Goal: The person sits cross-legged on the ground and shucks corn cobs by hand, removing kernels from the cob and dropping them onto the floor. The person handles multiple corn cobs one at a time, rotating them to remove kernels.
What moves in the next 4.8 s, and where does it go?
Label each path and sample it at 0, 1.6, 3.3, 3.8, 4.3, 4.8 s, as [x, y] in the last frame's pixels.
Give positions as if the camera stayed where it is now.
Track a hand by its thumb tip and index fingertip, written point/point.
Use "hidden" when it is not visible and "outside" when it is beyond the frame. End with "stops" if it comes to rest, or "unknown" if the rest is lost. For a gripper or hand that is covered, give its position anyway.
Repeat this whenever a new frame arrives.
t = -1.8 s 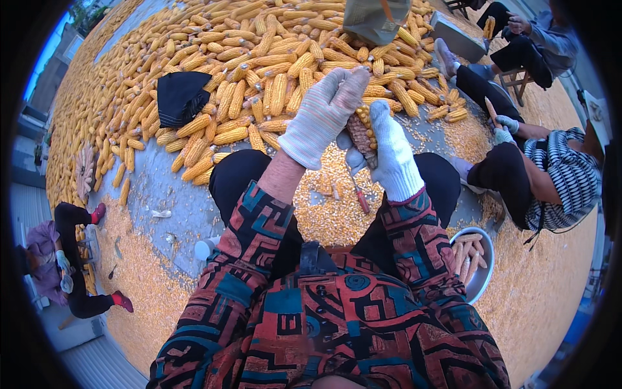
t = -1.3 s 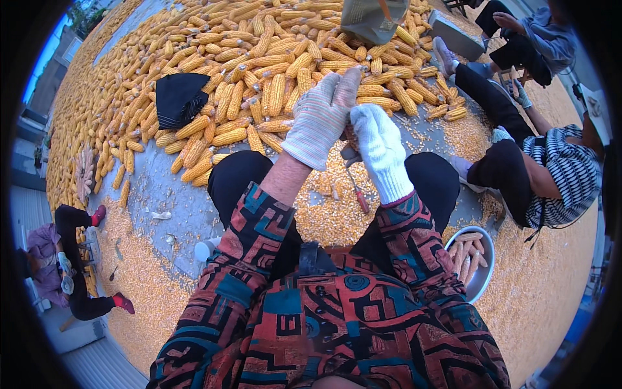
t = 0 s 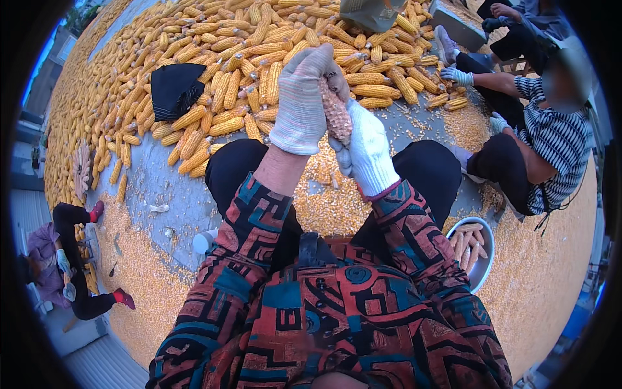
short corn cob piece: [335, 180] hidden [337, 151] [346, 171] [349, 180] [347, 164]
left hand: [321, 49]/[327, 71] [331, 118]/[340, 121] [328, 139]/[338, 145] [341, 151]/[345, 166] [348, 157]/[350, 165] [343, 148]/[344, 156]
right hand: [347, 103]/[333, 111] [412, 155]/[387, 151] [372, 153]/[370, 147] [353, 162]/[351, 162] [357, 160]/[350, 168] [366, 154]/[358, 158]

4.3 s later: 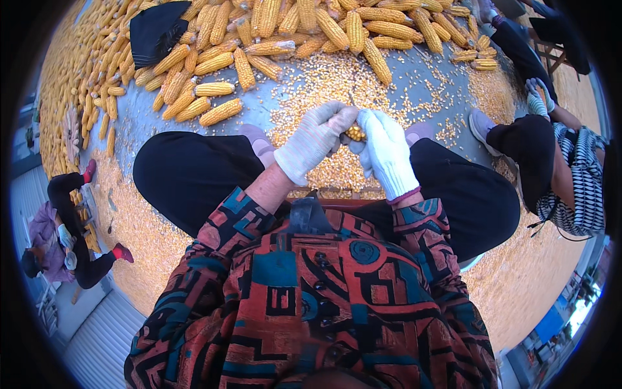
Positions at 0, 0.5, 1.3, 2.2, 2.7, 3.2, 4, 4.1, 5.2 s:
short corn cob piece: [354, 131] [355, 115] [337, 126] [343, 103] [357, 122] [344, 134] [360, 113] [358, 112] [368, 118]
left hand: [355, 112]/[357, 120] [350, 101]/[350, 108] [334, 95]/[340, 109] [355, 106]/[355, 108] [358, 127]/[358, 111] [349, 103]/[354, 115] [364, 122]/[366, 109] [361, 121]/[360, 108] [364, 128]/[370, 109]
right hand: [366, 114]/[357, 121] [378, 110]/[367, 111] [347, 131]/[348, 121] [375, 114]/[374, 106] [370, 113]/[362, 118] [363, 117]/[359, 120] [373, 109]/[368, 113] [372, 111]/[368, 114] [384, 109]/[369, 110]

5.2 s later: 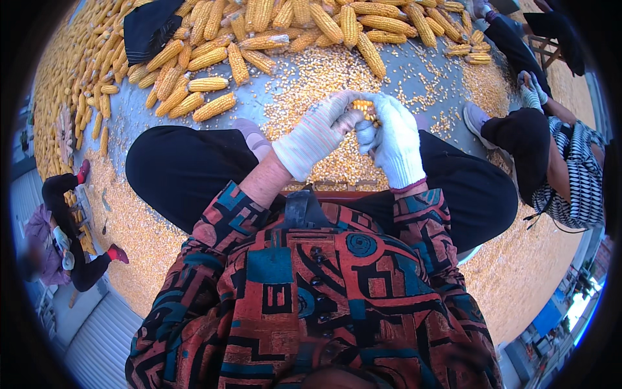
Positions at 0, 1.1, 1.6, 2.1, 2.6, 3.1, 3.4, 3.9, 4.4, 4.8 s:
short corn cob piece: [363, 109] [369, 105] [364, 103] [358, 105] [344, 117] [346, 115] [336, 117] [461, 94] [490, 234] hidden
left hand: [360, 118]/[366, 99] [352, 118]/[365, 97] [346, 118]/[355, 96] [358, 114]/[358, 98] [345, 99]/[349, 112] [354, 102]/[350, 110] [334, 94]/[337, 101] [292, 98]/[291, 93] [301, 125]/[291, 111] [298, 130]/[294, 119]
right hand: [380, 100]/[365, 101] [359, 104]/[363, 100] [367, 111]/[367, 95] [373, 104]/[366, 107] [351, 117]/[352, 113] [345, 120]/[348, 115] [340, 119]/[344, 114] [478, 107]/[470, 99] [509, 235]/[511, 238] [539, 174]/[547, 167]

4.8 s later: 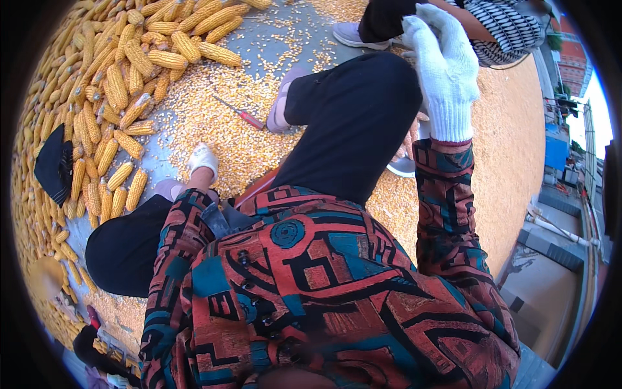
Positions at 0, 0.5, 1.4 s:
short corn cob piece: hidden [218, 114] [227, 132]
left hand: [209, 156]/[202, 150] [209, 110]/[218, 106] [245, 136]/[233, 122]
right hand: [411, 25]/[421, 13] [232, 81]/[235, 77] [218, 114]/[219, 115]

